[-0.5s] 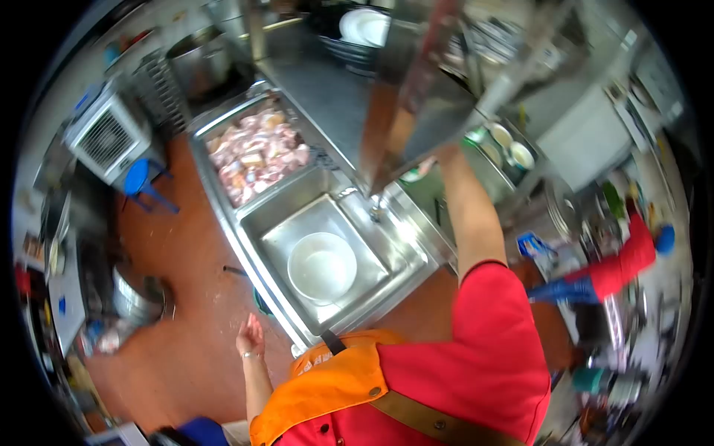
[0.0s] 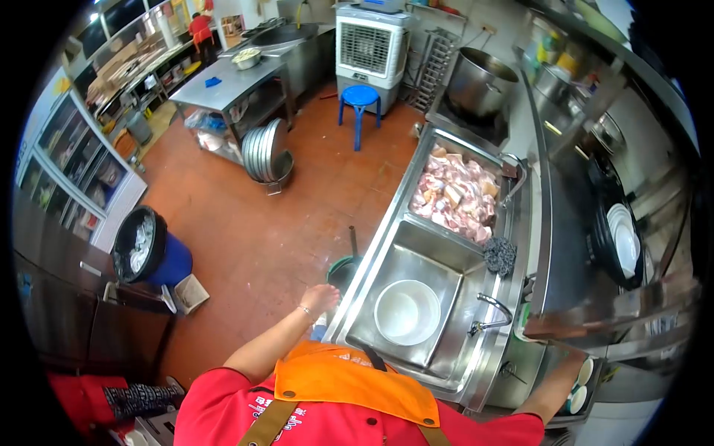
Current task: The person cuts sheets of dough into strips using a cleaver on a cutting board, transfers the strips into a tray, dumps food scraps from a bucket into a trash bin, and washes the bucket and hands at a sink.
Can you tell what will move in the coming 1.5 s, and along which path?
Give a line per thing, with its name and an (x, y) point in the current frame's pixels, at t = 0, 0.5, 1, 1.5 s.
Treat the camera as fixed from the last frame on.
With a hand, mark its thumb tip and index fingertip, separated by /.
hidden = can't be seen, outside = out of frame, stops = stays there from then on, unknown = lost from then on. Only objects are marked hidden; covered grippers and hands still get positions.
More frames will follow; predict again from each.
left hand: (327, 286)/(333, 288) (344, 298)/(348, 299) (368, 297)/(372, 300) (364, 304)/(367, 307)
right hand: (596, 302)/(593, 303) (598, 321)/(596, 323) (555, 323)/(553, 324) (465, 325)/(468, 327)

